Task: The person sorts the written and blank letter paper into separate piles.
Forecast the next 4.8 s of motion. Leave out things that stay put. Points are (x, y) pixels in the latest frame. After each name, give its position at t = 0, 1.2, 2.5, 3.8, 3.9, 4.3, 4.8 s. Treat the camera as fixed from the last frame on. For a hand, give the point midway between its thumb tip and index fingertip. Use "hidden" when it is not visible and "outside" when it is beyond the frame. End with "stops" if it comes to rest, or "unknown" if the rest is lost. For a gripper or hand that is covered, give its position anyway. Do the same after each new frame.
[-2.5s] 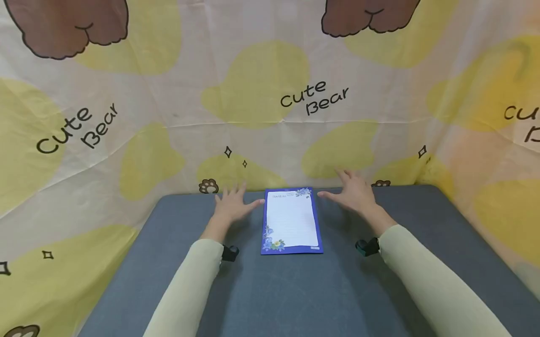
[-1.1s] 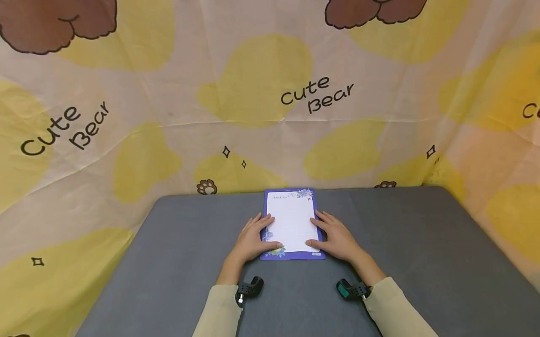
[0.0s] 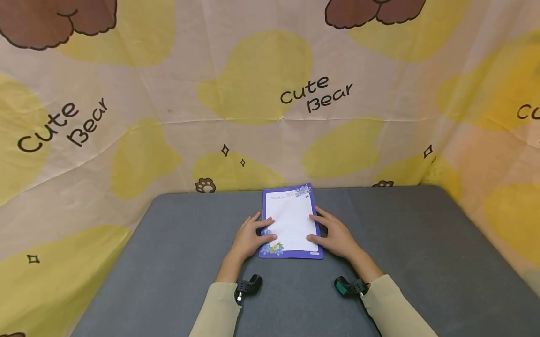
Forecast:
purple-bordered floral letter paper: (291, 221) (292, 217) (311, 208) (329, 212) (330, 213) (331, 216) (336, 219)
left hand: (272, 228) (268, 224) (278, 204) (299, 209) (299, 210) (301, 215) (304, 217)
right hand: (305, 227) (316, 218) (339, 203) (356, 210) stops

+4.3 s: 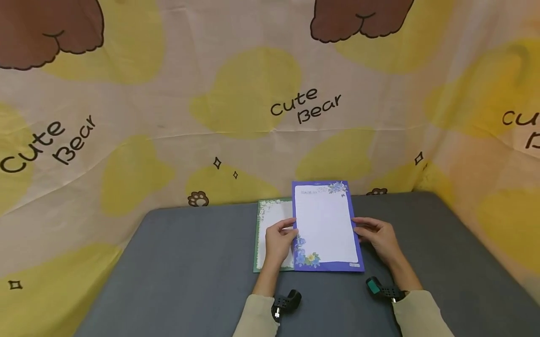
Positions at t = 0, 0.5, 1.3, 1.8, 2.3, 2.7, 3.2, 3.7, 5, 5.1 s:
purple-bordered floral letter paper: (326, 226) (331, 229) (338, 232) (341, 231) stops
green-bordered floral letter paper: (275, 216) (275, 216) (275, 216) (275, 216) (275, 216) (275, 216) (275, 216) (275, 216) (277, 232) (278, 232)
left hand: (295, 226) (298, 228) (309, 233) (316, 236) (316, 236) (317, 236) (316, 236) (306, 224) (266, 240) (267, 240)
right hand: (351, 225) (351, 222) (360, 222) (363, 224) (366, 225) (366, 225) (364, 225) (361, 219) (299, 237) (298, 239)

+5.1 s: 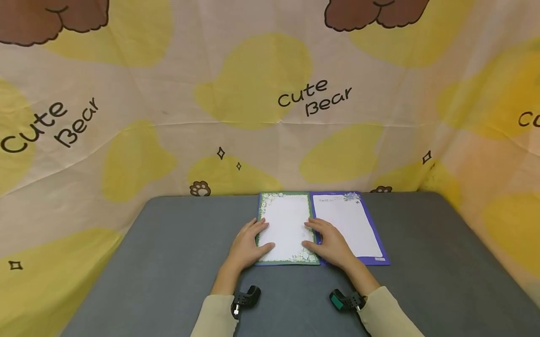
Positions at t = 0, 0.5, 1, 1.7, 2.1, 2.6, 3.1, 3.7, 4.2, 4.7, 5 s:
green-bordered floral letter paper: (287, 227) (287, 228) (287, 227) (287, 228) (287, 228) (293, 230) (292, 231) (274, 224) (258, 222) (254, 227) (249, 225)
left hand: (268, 234) (268, 234) (270, 233) (269, 235) (268, 233) (271, 231) (256, 221) (241, 213) (226, 212) (224, 217) (221, 219)
right hand: (301, 233) (300, 237) (299, 237) (299, 237) (306, 224) (315, 218) (312, 214) (299, 212) (282, 206) (277, 214) (272, 218)

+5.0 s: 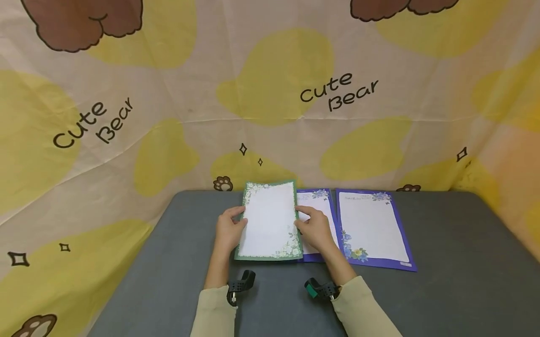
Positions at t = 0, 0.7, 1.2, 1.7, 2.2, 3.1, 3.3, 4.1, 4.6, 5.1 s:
green-bordered floral letter paper: (270, 220) (258, 224) (257, 225) (254, 226) (251, 225) stops
purple-bordered floral letter paper: (315, 215) (315, 215) (315, 215) (315, 215) (315, 215) (315, 215) (315, 215) (305, 225) stops
left hand: (242, 214) (232, 217) (236, 222) (236, 224) (251, 226) (262, 219) (276, 225) (288, 233) stops
right hand: (292, 215) (277, 223) (268, 236) (264, 242) (257, 245) (299, 227) (315, 228) (319, 229) (319, 230) (326, 224)

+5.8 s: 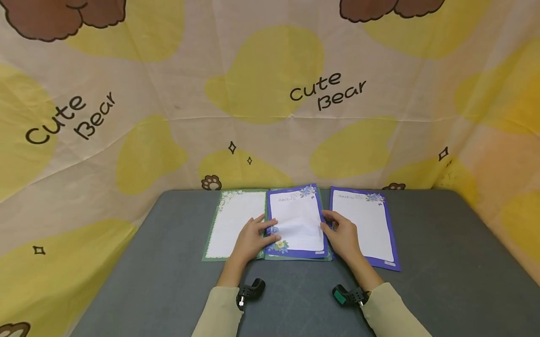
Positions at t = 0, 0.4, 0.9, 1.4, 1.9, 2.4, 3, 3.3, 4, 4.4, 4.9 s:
purple-bordered floral letter paper: (296, 221) (297, 219) (296, 217) (301, 212) (302, 213) (325, 210) (357, 209) (359, 211) (358, 221) (359, 226) (363, 227)
left hand: (276, 230) (275, 227) (275, 225) (274, 220) (269, 214) (292, 205) (328, 205) (328, 207) (327, 219) (326, 223) (328, 223)
right hand: (320, 218) (320, 218) (320, 217) (326, 213) (327, 210) (351, 202) (377, 204) (383, 207) (381, 219) (379, 222) (382, 224)

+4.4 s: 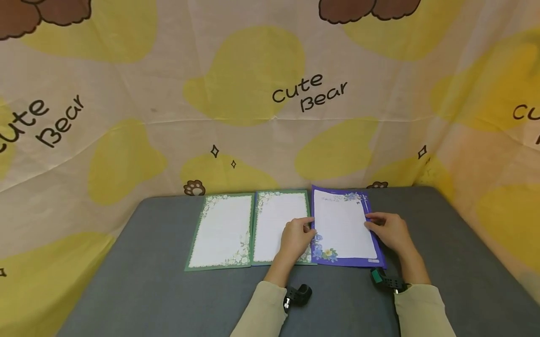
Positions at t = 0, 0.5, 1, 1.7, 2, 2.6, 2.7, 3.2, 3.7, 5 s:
left hand: (312, 225) (314, 225) (317, 227) (294, 217) (267, 220) (264, 228) (265, 228) (264, 228) (263, 230) (260, 224)
right hand: (363, 222) (367, 223) (366, 224) (320, 216) (298, 223) (297, 229) (298, 230) (298, 227) (301, 220) (307, 219)

